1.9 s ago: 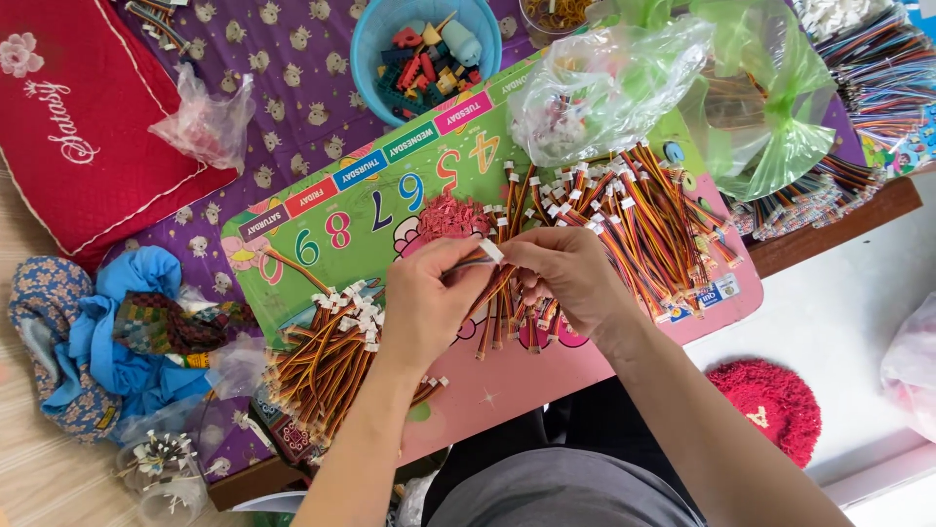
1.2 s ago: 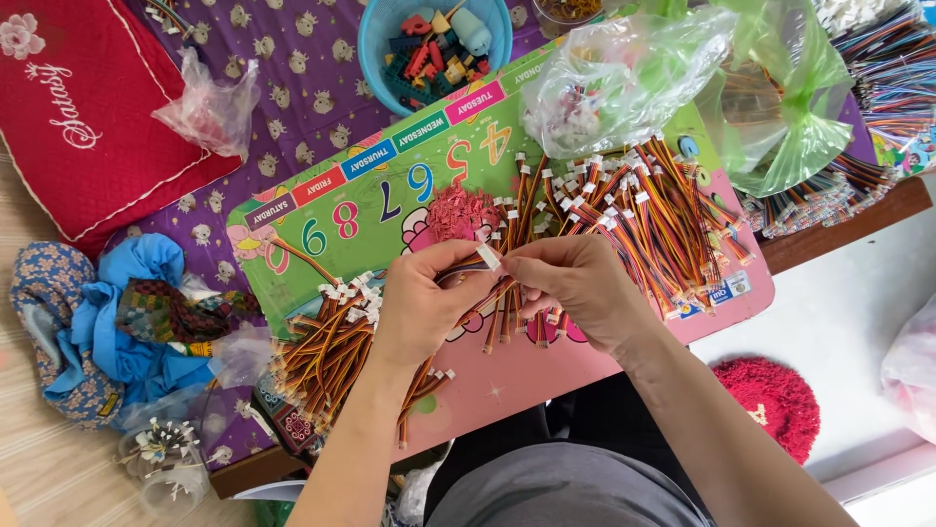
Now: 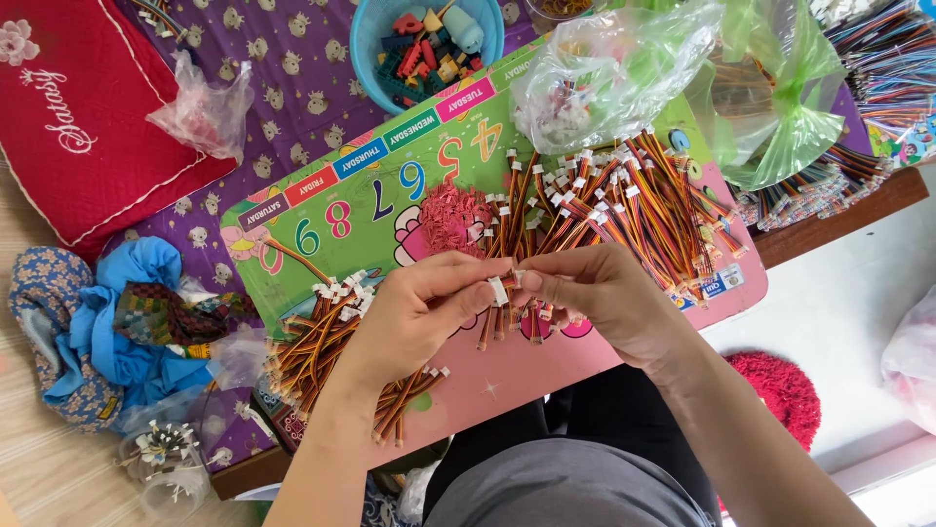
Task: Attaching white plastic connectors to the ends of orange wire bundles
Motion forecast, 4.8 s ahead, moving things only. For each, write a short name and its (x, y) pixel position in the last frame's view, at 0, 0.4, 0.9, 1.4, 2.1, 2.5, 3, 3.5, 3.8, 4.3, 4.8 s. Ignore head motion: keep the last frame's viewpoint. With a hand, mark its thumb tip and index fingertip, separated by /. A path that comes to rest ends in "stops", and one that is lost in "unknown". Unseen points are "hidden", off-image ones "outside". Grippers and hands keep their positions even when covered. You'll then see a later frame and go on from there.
wide white connector with multicolored wires: (493, 291) (497, 304) (404, 265) (475, 219) (477, 256) (478, 279) (481, 289) (506, 283) (458, 238) (477, 235) (464, 225)
orange wire bundle with white connector: (490, 278) (468, 301) (544, 237) hidden hidden hidden hidden hidden hidden hidden hidden
bunch of orange wires with white connectors: hidden hidden hidden (585, 190) (483, 283) (471, 271) (486, 272) (464, 288) (655, 272) (631, 293) (635, 296)
orange wire bundle with white connector: hidden hidden hidden hidden hidden hidden hidden hidden hidden (536, 260) (560, 292)
left hand: (491, 291)/(509, 269) (493, 307)/(501, 289) (416, 274)/(410, 256) (471, 225)/(459, 218) (485, 260)/(495, 243) (477, 279)/(494, 258) (510, 316)/(505, 254) (506, 282)/(511, 260) (471, 249)/(465, 238) (473, 243)/(470, 236) (457, 234)/(450, 231)
right hand: (521, 281)/(506, 268) (512, 304)/(497, 300) (555, 200)/(566, 189) (630, 145)/(636, 131) (503, 247)/(493, 248) (504, 261)/(498, 219) (517, 263)/(500, 258) (519, 275)/(505, 275) (653, 200)/(665, 210) (589, 250)/(582, 238) (581, 274)/(575, 264)

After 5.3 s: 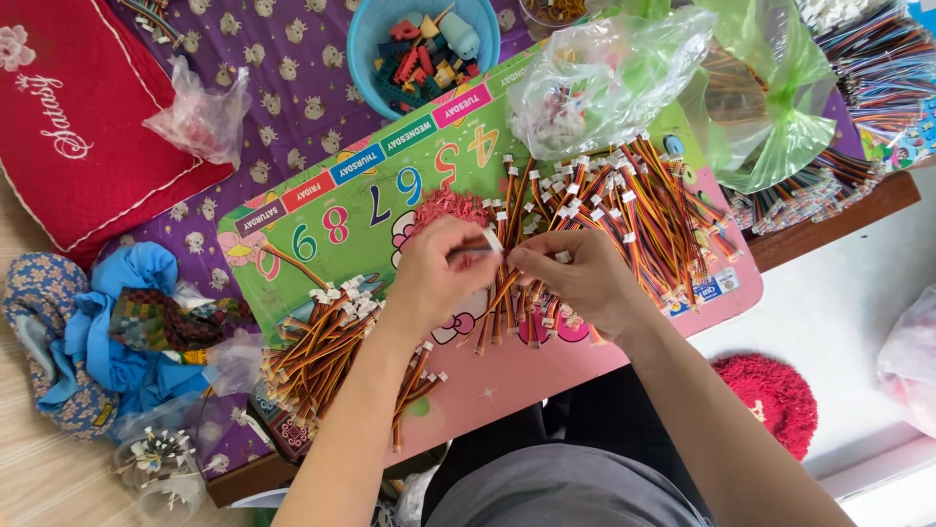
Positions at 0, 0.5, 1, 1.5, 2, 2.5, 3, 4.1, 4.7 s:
wide white connector with multicolored wires: (483, 246) (499, 293) (494, 304) (505, 292) (461, 243) (478, 236) (466, 228) (455, 224) (495, 305)
bunch of orange wires with white connectors: (582, 300) (584, 322) (572, 328) (581, 307) (673, 301) (711, 283) (683, 271) (612, 319) (571, 359)
orange wire bundle with white connector: (500, 296) (485, 286) (480, 294) (465, 287) hidden hidden hidden hidden hidden
orange wire bundle with white connector: hidden hidden hidden hidden hidden hidden (593, 308) (507, 318) (465, 338)
left hand: (497, 260)/(490, 246) (505, 288)/(517, 272) (512, 280)/(519, 269) (515, 299)/(517, 269) (459, 248)/(456, 246) (452, 234)/(460, 234) (456, 233)/(461, 230) (460, 244)/(467, 236) (496, 277)/(515, 251)
right hand: (516, 257)/(508, 261) (532, 274)/(521, 248) (516, 279)/(500, 278) (508, 285)/(497, 277) (677, 189)/(703, 217) (627, 244)/(627, 239) (638, 252)/(627, 242) (536, 276)/(531, 277) (514, 282)/(506, 285)

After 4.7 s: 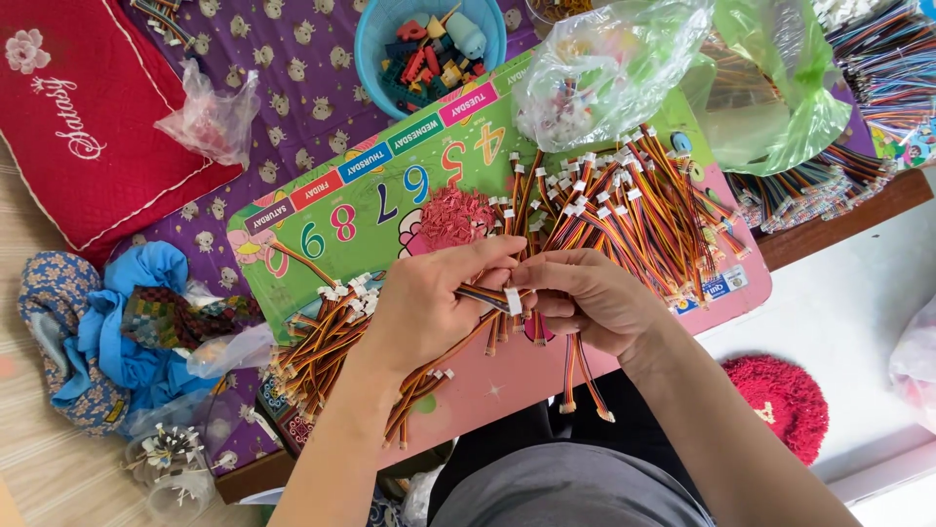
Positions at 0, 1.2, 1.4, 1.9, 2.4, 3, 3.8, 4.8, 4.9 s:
wide white connector with multicolored wires: (500, 300) (498, 301) (495, 310) (515, 304) (423, 237) (443, 242) (453, 239) (507, 250) (533, 268)
bunch of orange wires with white connectors: (576, 354) (586, 342) (585, 343) (590, 308) (674, 281) (705, 262) (692, 259) (648, 276) (616, 316)
orange wire bundle with white connector: (471, 334) (434, 269) (440, 273) (464, 298) hidden hidden hidden hidden hidden
left hand: (501, 272)/(521, 246) (500, 286)/(515, 278) (509, 288)/(520, 280) (524, 310)/(528, 286) (437, 250)/(433, 240) (432, 251)/(434, 248) (440, 253)/(436, 243) (525, 270)/(527, 247) (537, 278)/(541, 253)
right hand: (519, 278)/(511, 281) (522, 287)/(512, 289) (518, 286)/(503, 285) (523, 299)/(505, 298) (666, 188)/(687, 218) (615, 226)/(603, 211) (582, 225)/(588, 205) (589, 243)/(592, 259) (566, 254)/(558, 269)

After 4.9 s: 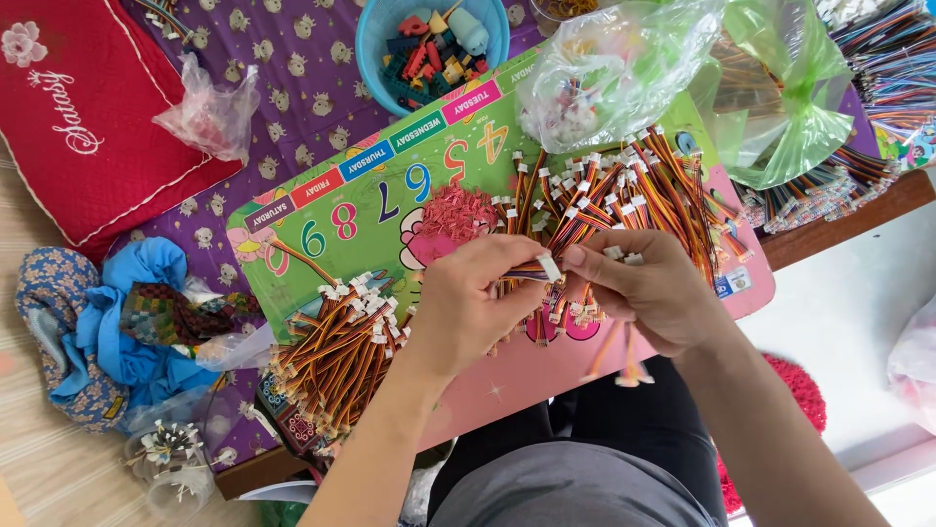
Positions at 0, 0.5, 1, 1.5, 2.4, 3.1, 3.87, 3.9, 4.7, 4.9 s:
wide white connector with multicolored wires: (537, 271) (533, 306) (539, 292) (434, 231) (450, 240) (445, 228) (557, 325) (557, 324) (555, 311) (556, 312)
bunch of orange wires with white connectors: (620, 319) (612, 336) (616, 322) (661, 305) (730, 272) (689, 278) (665, 358) (663, 358) (643, 332) (635, 326)
left hand: (541, 280)/(545, 255) (538, 277)/(550, 273) (543, 301)/(550, 274) (454, 251)/(448, 236) (439, 251)/(441, 249) (453, 241)/(452, 234) (556, 317)/(572, 287) (557, 315)/(570, 285) (555, 312)/(564, 282) (555, 316)/(560, 287)
right hand: (570, 256)/(561, 271) (551, 279)/(542, 272) (547, 282)/(538, 267) (669, 232)/(700, 249) (624, 228)/(624, 231) (650, 255)/(630, 249) (584, 304)/(582, 300) (582, 304)/(580, 312) (569, 304)/(553, 312) (565, 305)/(555, 319)

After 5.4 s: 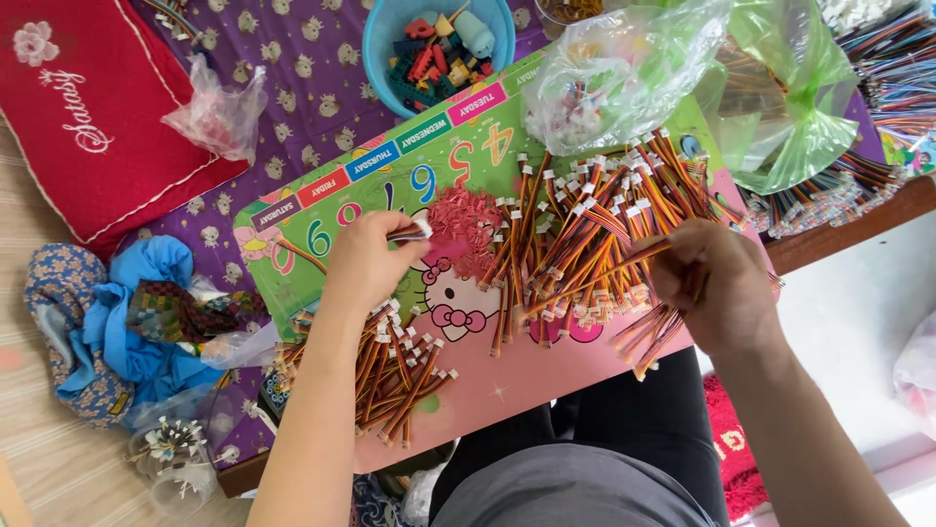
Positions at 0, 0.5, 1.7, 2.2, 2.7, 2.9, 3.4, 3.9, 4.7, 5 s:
wide white connector with multicolored wires: (414, 230) (419, 245) (534, 259) (536, 303) (540, 308) (539, 313) (437, 250) (429, 231) (448, 219) (451, 225)
bunch of orange wires with white connectors: (665, 315) (669, 292) (634, 301) (634, 311) (635, 316) (634, 328) (697, 288) (709, 293) (691, 229) (746, 247)
left hand: (430, 244)/(421, 237) (403, 252)/(400, 259) (538, 270)/(549, 241) (509, 291)/(554, 261) (542, 310)/(550, 283) (538, 316)/(543, 290) (428, 261)/(431, 260) (428, 244)/(423, 247) (457, 232)/(458, 222) (465, 240)/(462, 219)
right hand: (682, 241)/(698, 271) (663, 195)/(685, 178) (568, 248)/(561, 219) (557, 283)/(542, 277) (556, 305)/(534, 293) (549, 307)/(530, 307) (737, 194)/(736, 215) (710, 207)/(678, 201) (645, 205)/(652, 204) (710, 225)/(697, 222)

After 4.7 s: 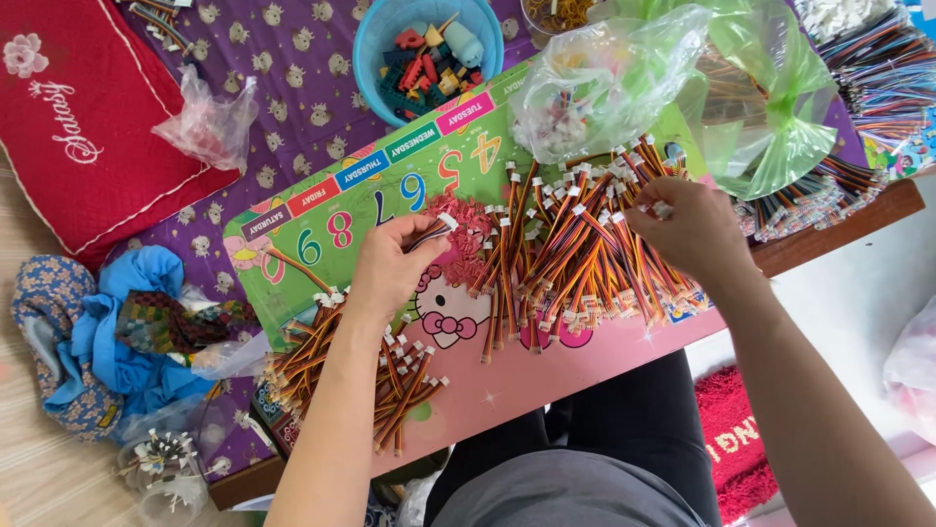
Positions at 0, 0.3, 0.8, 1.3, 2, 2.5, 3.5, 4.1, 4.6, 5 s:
wide white connector with multicolored wires: (437, 227) (440, 232) (521, 318) (498, 307) (507, 320) (521, 317) (405, 248) (420, 232) (412, 226) (511, 283)
bunch of orange wires with white connectors: (676, 234) (727, 251) (589, 348) (597, 356) (612, 359) (613, 360) (701, 263) (705, 247) (724, 282) (689, 297)
orange wire bundle with white connector: hidden hidden hidden hidden hidden hidden hidden hidden (641, 260) (514, 237)
left hand: (446, 239)/(447, 229) (453, 248)/(450, 227) (506, 297)/(526, 279) (496, 312)/(513, 290) (520, 340)/(527, 289) (520, 324)/(524, 298) (412, 264)/(401, 265) (424, 248)/(421, 229) (436, 246)/(440, 233) (531, 296)/(545, 260)
right hand: (630, 211)/(637, 210) (692, 231)/(680, 228) (520, 276)/(514, 281) (526, 296)/(517, 259) (543, 300)/(530, 294) (532, 306)/(514, 289) (653, 191)/(653, 170) (606, 217)/(621, 209) (656, 232)/(648, 234) (614, 267)/(610, 248)

